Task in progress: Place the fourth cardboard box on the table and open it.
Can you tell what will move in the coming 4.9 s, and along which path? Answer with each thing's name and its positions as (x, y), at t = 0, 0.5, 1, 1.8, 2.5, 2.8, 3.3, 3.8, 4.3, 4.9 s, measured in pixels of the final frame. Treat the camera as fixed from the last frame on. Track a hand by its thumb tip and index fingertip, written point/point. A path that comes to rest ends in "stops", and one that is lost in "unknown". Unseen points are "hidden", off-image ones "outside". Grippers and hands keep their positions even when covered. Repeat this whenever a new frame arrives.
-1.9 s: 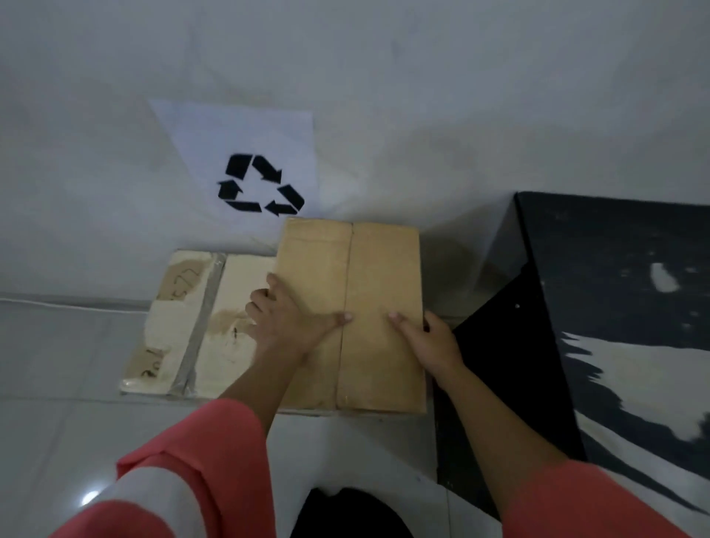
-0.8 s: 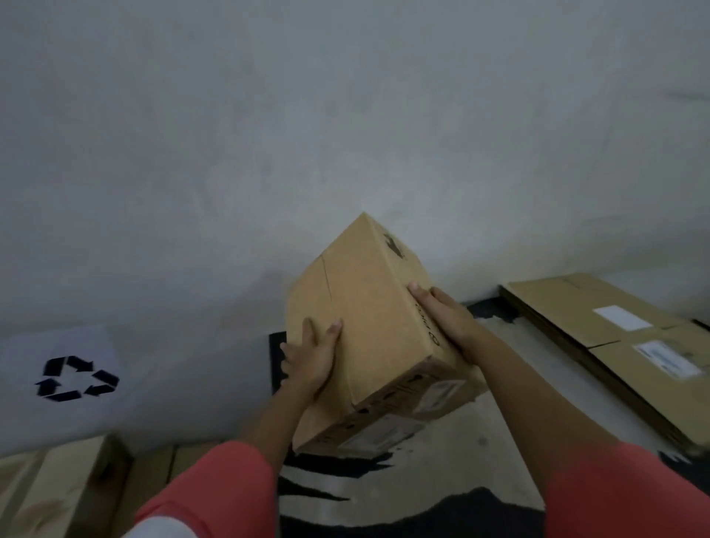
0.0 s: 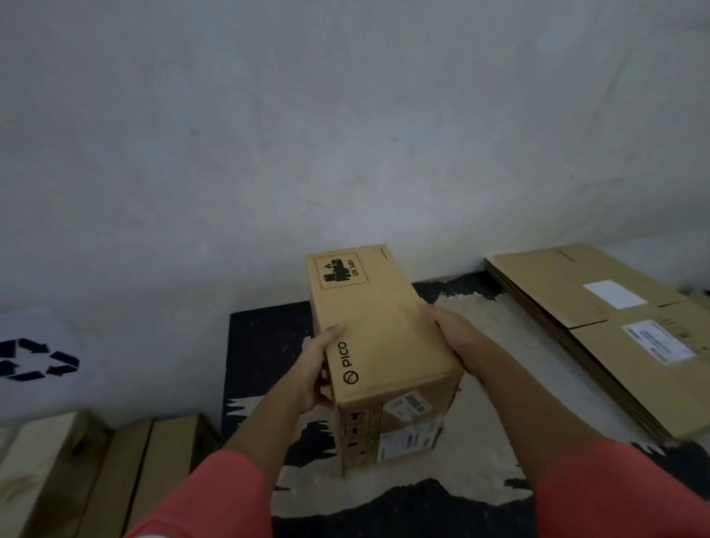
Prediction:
brown Pico cardboard box: (383, 355) (362, 336) (354, 352) (362, 344) (360, 342) (354, 349) (352, 349) (353, 352) (357, 351) (362, 353)
blue utility knife: hidden hidden (468, 374) (471, 358) (379, 266) (351, 279) (341, 279) (369, 339) (413, 430) (411, 428)
left hand: (346, 322)/(358, 343) (314, 345)/(338, 357) (308, 319)/(277, 318) (376, 311)/(349, 288) (344, 304)/(323, 281) (332, 305)/(319, 280) (323, 304)/(310, 282) (324, 305)/(312, 285) (324, 305)/(313, 296) (346, 411)/(339, 338)
right hand: (414, 304)/(414, 312) (373, 309)/(374, 292) (319, 369)/(319, 341) (470, 372)/(474, 368) (359, 263)/(371, 276) (340, 274)/(354, 285) (335, 277)/(346, 283) (357, 333)/(368, 336) (393, 410)/(414, 432) (397, 417)/(406, 427)

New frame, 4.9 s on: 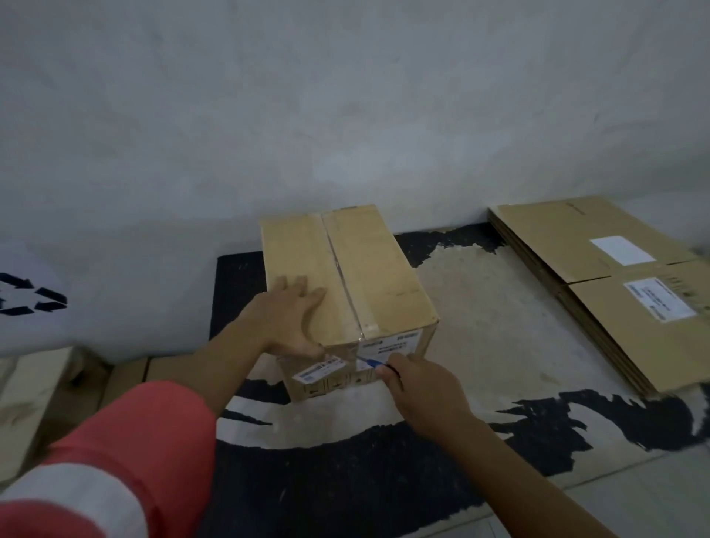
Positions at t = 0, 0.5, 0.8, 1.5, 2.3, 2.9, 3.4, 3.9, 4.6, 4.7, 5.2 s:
brown Pico cardboard box: (346, 297) (347, 298) (347, 297) (347, 297) (345, 289) (363, 289) (340, 292) (344, 285) (338, 296) stops
blue utility knife: (388, 372) (385, 361) (385, 359) (423, 292) (338, 210) (439, 246) (398, 304) (438, 293) (410, 347) (407, 347) (401, 354)
left hand: (327, 354)/(323, 282) (328, 347)/(324, 284) (327, 350)/(323, 284) (350, 360)/(325, 282) (383, 332)/(320, 280) (276, 263)/(257, 275) (317, 246)/(277, 224) (382, 350)/(351, 291) (340, 341)/(334, 292) stops
right hand: (377, 361)/(387, 371) (361, 351)/(383, 365) (365, 347)/(384, 363) (396, 295)/(421, 306) (322, 246)/(325, 206) (407, 255)/(442, 265) (382, 318)/(395, 322) (408, 300)/(418, 296) (380, 334)/(395, 297) (376, 334)/(395, 295) (363, 337)/(389, 336)

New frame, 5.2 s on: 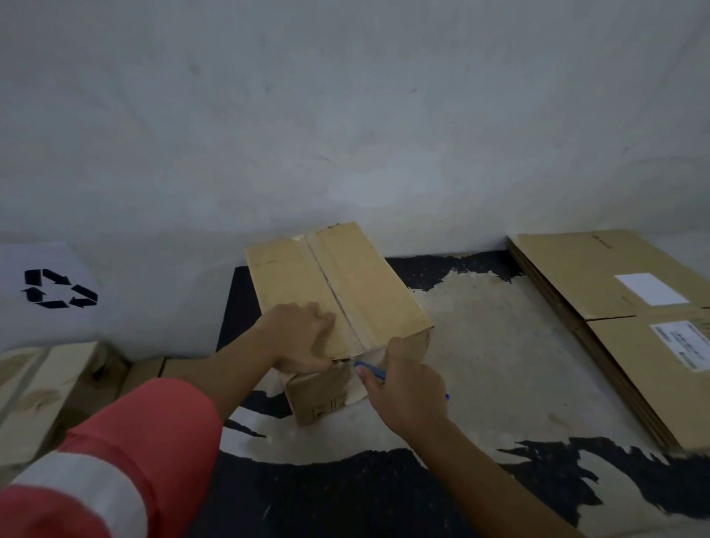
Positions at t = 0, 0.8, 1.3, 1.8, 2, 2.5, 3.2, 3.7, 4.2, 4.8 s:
brown Pico cardboard box: (336, 316) (340, 315) (340, 310) (343, 313) (343, 314) (345, 315) (358, 323) (341, 323) (342, 328) (348, 354)
blue utility knife: (388, 378) (480, 344) (454, 342) (467, 370) stops
left hand: (336, 361)/(336, 310) (342, 366)/(335, 311) (340, 318)/(319, 292) (345, 322)/(329, 290) (341, 323)/(330, 290) (342, 315)/(329, 280) (359, 324)/(297, 275) (221, 294)/(197, 252) (275, 304)/(261, 305) (301, 325)/(272, 304)
right hand: (358, 357)/(385, 359) (453, 331)/(486, 350) (460, 353)/(465, 355) (327, 294)/(366, 267) (332, 299)/(369, 263) (341, 273)/(367, 257) (428, 238)/(421, 253) (428, 290)/(433, 292) (392, 286)/(390, 292) (406, 404)/(426, 305)

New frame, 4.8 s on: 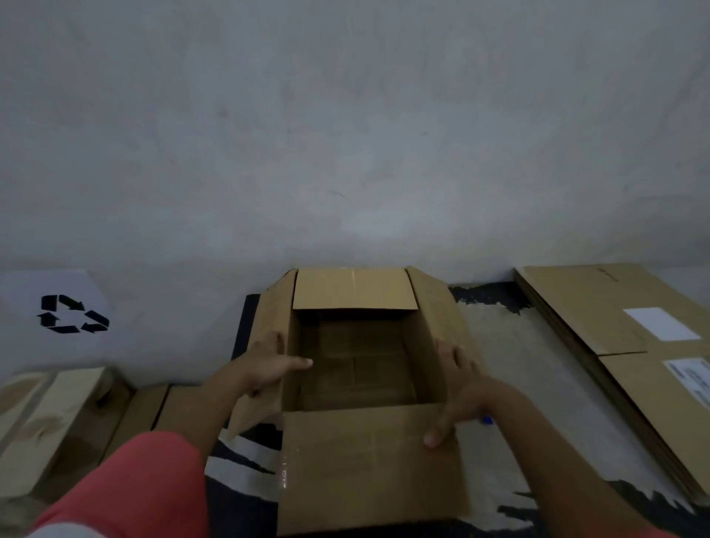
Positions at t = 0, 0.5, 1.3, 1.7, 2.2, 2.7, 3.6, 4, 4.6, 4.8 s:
brown Pico cardboard box: (361, 388) (360, 374) (357, 329) (346, 332) (330, 339) (356, 346) (342, 356) (346, 359) (349, 350) (357, 343)
left hand: (314, 358)/(285, 335) (310, 325)/(302, 280) (354, 222)/(345, 237) (330, 243)/(335, 240) (317, 235)/(284, 242) (367, 278)/(328, 263) (361, 291)/(355, 242) (357, 289)/(342, 295) (357, 264)/(348, 283) (358, 261)/(349, 279)
right hand: (421, 443)/(438, 339) (429, 378)/(445, 336) (389, 374)/(397, 325) (331, 314)/(340, 301) (395, 314)/(386, 345) (438, 307)/(453, 302) (408, 312)/(405, 305) (435, 324)/(468, 314) (440, 283)/(451, 291) (419, 299)/(422, 307)

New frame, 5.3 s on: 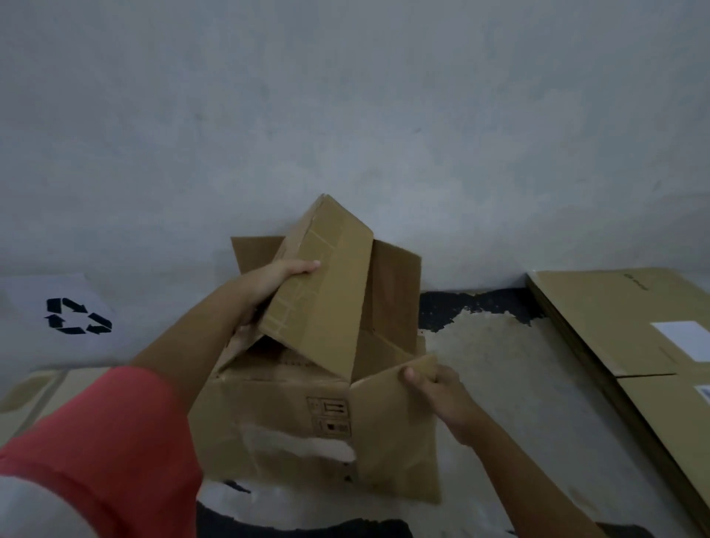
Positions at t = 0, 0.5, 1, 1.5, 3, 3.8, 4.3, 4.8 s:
brown Pico cardboard box: (322, 361) (312, 384) (315, 410) (310, 409) (380, 399) outside outside outside
left hand: (322, 264)/(318, 283) (322, 297)/(287, 310) (307, 372)/(299, 353) (242, 396)/(232, 372) (307, 342)/(268, 324) (584, 304)/(536, 284) (618, 315)/(573, 302) (616, 343)/(571, 336)
right hand: (397, 368)/(394, 371) (323, 370)/(352, 318) (377, 367)/(376, 377) (398, 389)/(408, 383) (481, 367)/(496, 345) outside outside outside

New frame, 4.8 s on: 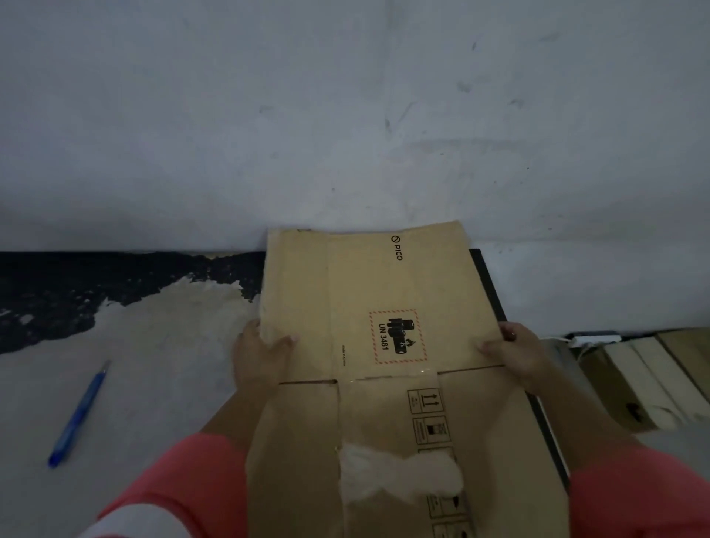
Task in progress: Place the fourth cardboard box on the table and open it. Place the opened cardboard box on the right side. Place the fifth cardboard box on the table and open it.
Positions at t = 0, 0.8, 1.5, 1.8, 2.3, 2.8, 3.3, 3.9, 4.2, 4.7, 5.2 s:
brown Pico cardboard box: (390, 379) (384, 373) (328, 281) stops
left hand: (296, 335)/(261, 322) (262, 350)/(234, 323) outside outside outside outside outside outside outside outside outside
right hand: (474, 348)/(488, 339) (419, 333)/(434, 322) outside outside outside outside outside outside outside outside outside

